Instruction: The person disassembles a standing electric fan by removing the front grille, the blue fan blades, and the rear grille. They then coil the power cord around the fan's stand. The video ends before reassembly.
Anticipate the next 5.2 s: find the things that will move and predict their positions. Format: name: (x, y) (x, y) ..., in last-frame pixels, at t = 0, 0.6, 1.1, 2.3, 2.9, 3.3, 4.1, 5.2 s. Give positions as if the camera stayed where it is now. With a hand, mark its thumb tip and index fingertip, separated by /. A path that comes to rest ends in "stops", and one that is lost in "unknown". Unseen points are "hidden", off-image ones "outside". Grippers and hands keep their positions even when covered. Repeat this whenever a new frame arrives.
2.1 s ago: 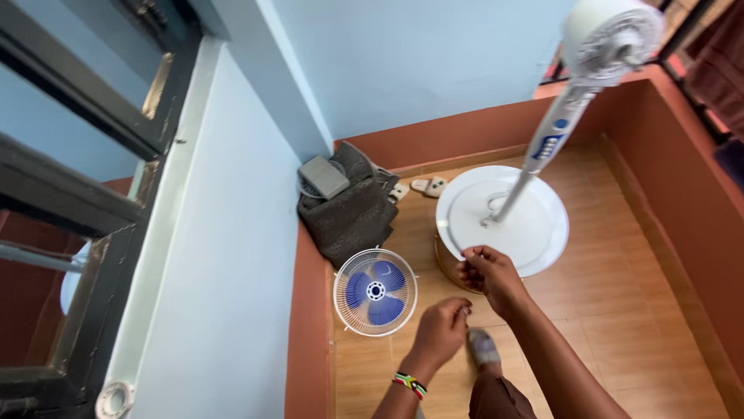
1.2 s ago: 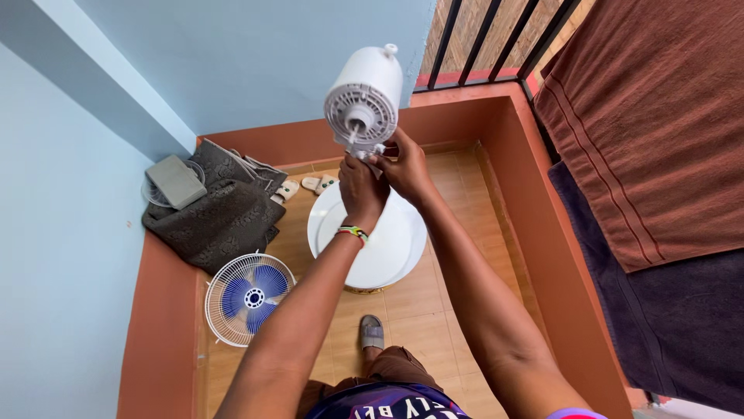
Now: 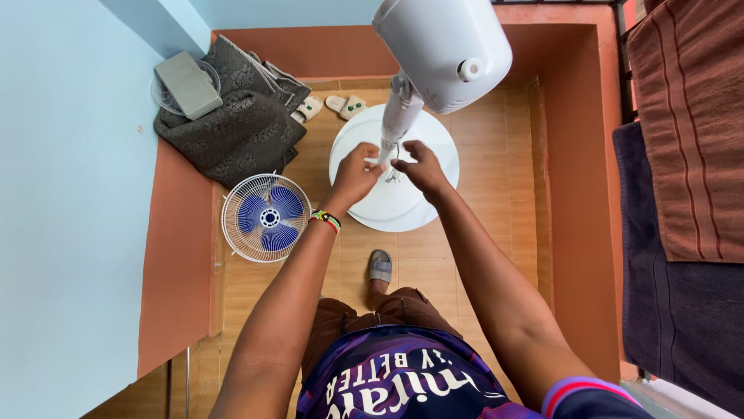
white power cord with plug: (391, 168) (383, 223) (389, 249) (410, 233) (411, 232) (407, 228) (422, 229) (421, 237)
small black twist tie: hidden hidden hidden (418, 222) (419, 222) (411, 220) (426, 223) (432, 234)
left hand: (385, 168)/(376, 153) (392, 202)/(394, 214) (383, 187)/(382, 184) (403, 231)/(407, 220) (411, 225)/(411, 214) (406, 221)/(406, 214) (420, 222)/(418, 215) (424, 224)/(419, 221)
right hand: (394, 159)/(404, 143) (403, 164)/(391, 165) (398, 207)/(385, 215) (439, 220)/(413, 237) (439, 223)/(416, 235) (422, 225)/(417, 230) (434, 227)/(431, 228) (436, 237)/(442, 241)

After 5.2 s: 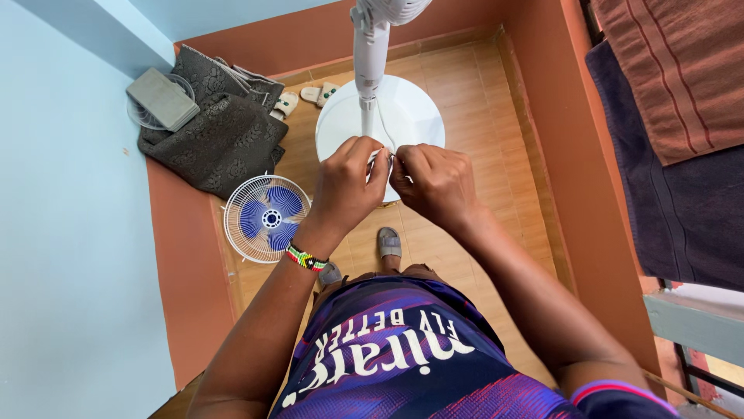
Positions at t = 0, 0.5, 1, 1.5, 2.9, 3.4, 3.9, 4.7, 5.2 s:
white power cord with plug: (381, 161) (385, 151) (387, 153) (390, 151) (387, 144) (385, 153) (382, 165) (375, 138) (389, 147)
small black twist tie: (392, 156) (390, 147) (395, 154) (396, 149) (392, 149) (404, 145) (390, 150) (428, 166) hidden
left hand: (383, 150)/(378, 149) (386, 154)/(383, 145) (388, 156)/(383, 151) (392, 155)/(388, 145) (391, 155)/(386, 140) (395, 147)/(383, 149) (386, 140)/(382, 154) (339, 106)/(351, 126) (362, 118)/(369, 138)
right hand: (396, 158)/(402, 160) (409, 139)/(395, 170) (397, 162)/(407, 165) (408, 144)/(395, 173) (399, 156)/(397, 167) (412, 156)/(422, 163) (390, 154)/(394, 163) (433, 166)/(432, 155) (397, 149)/(389, 142)

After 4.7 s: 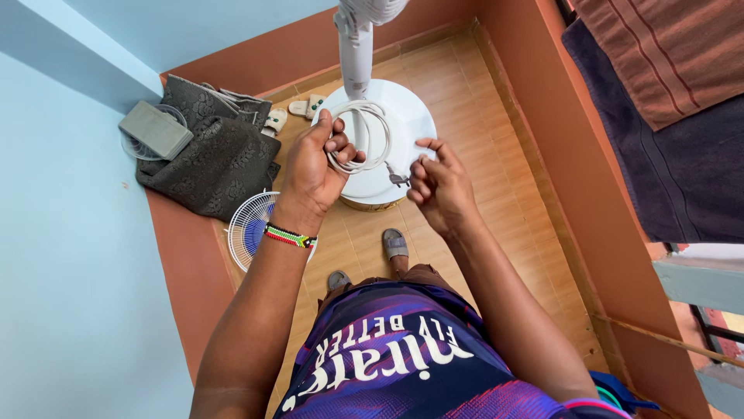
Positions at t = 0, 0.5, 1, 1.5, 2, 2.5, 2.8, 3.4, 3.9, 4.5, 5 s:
white power cord with plug: (360, 137) (376, 144) (372, 147) (365, 148) (358, 135) (368, 154) (369, 159) (361, 161) (342, 167) (341, 172) (333, 164)
left hand: (321, 109)/(335, 127) (346, 119)/(356, 137) (344, 121)/(357, 137) (343, 116)/(354, 129) (333, 111)/(349, 119) (351, 129)/(359, 135) (355, 133)/(358, 139) (353, 130)/(356, 139) (303, 128)/(360, 143) (314, 161)/(338, 161) (304, 149)/(330, 156)
right hand: (422, 158)/(419, 148) (384, 145)/(375, 139) (377, 154)/(368, 141) (394, 162)/(389, 148) (381, 166)/(382, 154) (384, 151)/(401, 129) (396, 156)/(398, 131) (382, 178)/(363, 167) (360, 191)/(351, 178) (374, 110)/(341, 99) (361, 144)/(367, 144)

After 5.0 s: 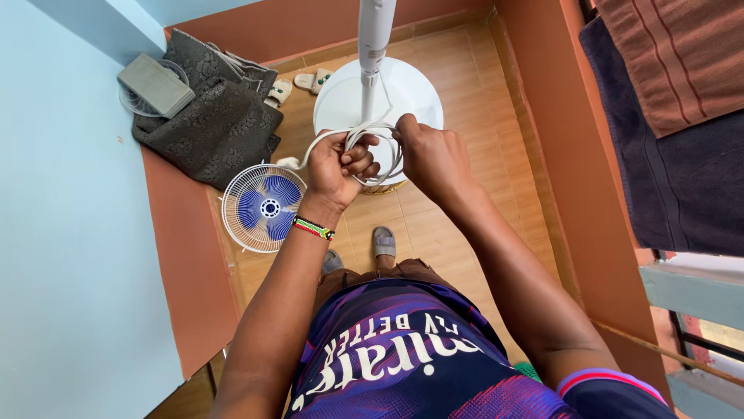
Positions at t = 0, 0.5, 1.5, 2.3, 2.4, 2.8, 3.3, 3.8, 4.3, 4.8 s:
white power cord with plug: (372, 151) (362, 120) (400, 120) (406, 116) (408, 120) (362, 103) (347, 132) (389, 147) (402, 148) (373, 161)
small black twist tie: hidden (471, 126) hidden hidden hidden hidden (353, 110) (394, 166) hidden hidden
left hand: (343, 133)/(370, 143) (307, 119)/(313, 125) (376, 98)/(389, 102) (386, 102)/(383, 133) (388, 118)/(378, 145) (402, 172)/(384, 179) (405, 157)/(396, 166) (353, 90)/(370, 98) (398, 125)/(398, 143) (392, 202)/(392, 204)
right hand: (404, 133)/(409, 133) (455, 127)/(445, 131) (440, 183)/(433, 182) (459, 129)/(475, 145) (484, 105)/(499, 119) (441, 67)/(446, 88) (349, 115)/(360, 133) (397, 153)/(390, 162) (436, 139)/(435, 168) (411, 36)/(406, 67)

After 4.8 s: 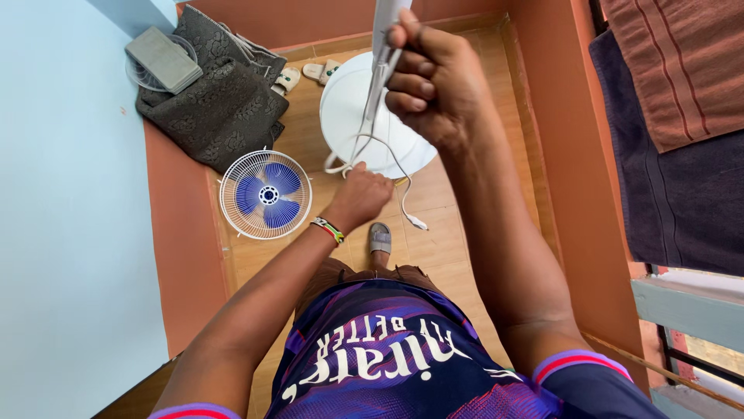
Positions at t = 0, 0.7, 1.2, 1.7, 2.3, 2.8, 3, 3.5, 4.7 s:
white power cord with plug: (365, 140) (375, 140) (376, 127) (355, 113) (375, 147) (409, 180) (406, 154) (450, 151) (463, 171)
small black twist tie: hidden hidden hidden (417, 149) (428, 147) (437, 145) (457, 137) (514, 115) hidden
left hand: (382, 187)/(382, 189) (354, 108)/(423, 129) (334, 88)/(419, 90) (324, 67)/(402, 58) (375, 150)/(380, 147) (397, 122)/(407, 145) (394, 78)/(416, 101) (421, 178)/(412, 190) (449, 183)/(448, 201)
right hand: (411, 6)/(404, 38) (275, 128)/(271, 142) (324, 160)/(322, 150) (409, 145)/(404, 155) (419, 118)/(413, 138) (430, 144)/(412, 145) (401, 174)/(386, 187) (522, 96)/(497, 108) (460, 173)/(445, 176)

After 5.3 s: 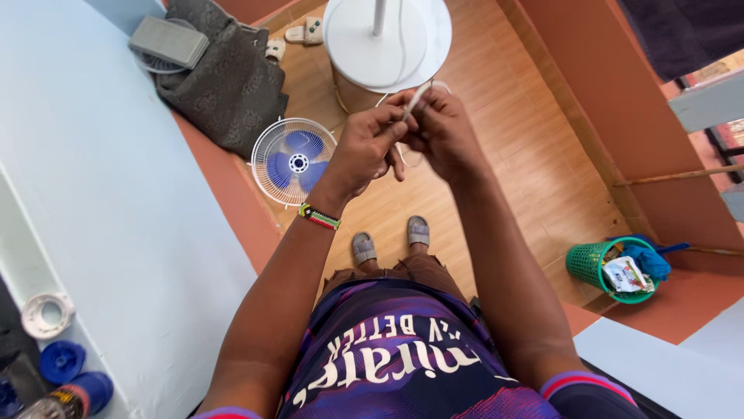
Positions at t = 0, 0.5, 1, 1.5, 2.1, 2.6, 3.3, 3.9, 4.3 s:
white power cord with plug: (412, 107) (406, 112) (430, 108) (427, 107) (420, 110) (394, 75) (441, 43) (403, 86) (418, 94)
small black twist tie: hidden (435, 100) (474, 73) (447, 86) (440, 81) (412, 78) hidden hidden hidden
left hand: (406, 120)/(415, 128) (410, 126)/(415, 139) (424, 132)/(413, 151) (408, 155)/(419, 154) (425, 151)/(422, 154) (383, 69)/(405, 61) (431, 68)/(437, 75) (385, 27)/(399, 36) (394, 30)/(411, 36)
right hand: (405, 95)/(390, 100) (423, 89)/(411, 107) (478, 54)/(462, 68) (443, 70)/(429, 87) (430, 72)/(420, 87) (399, 74)/(399, 96) (453, 27)/(434, 39) (402, 117)/(419, 119) (425, 126)/(427, 150)

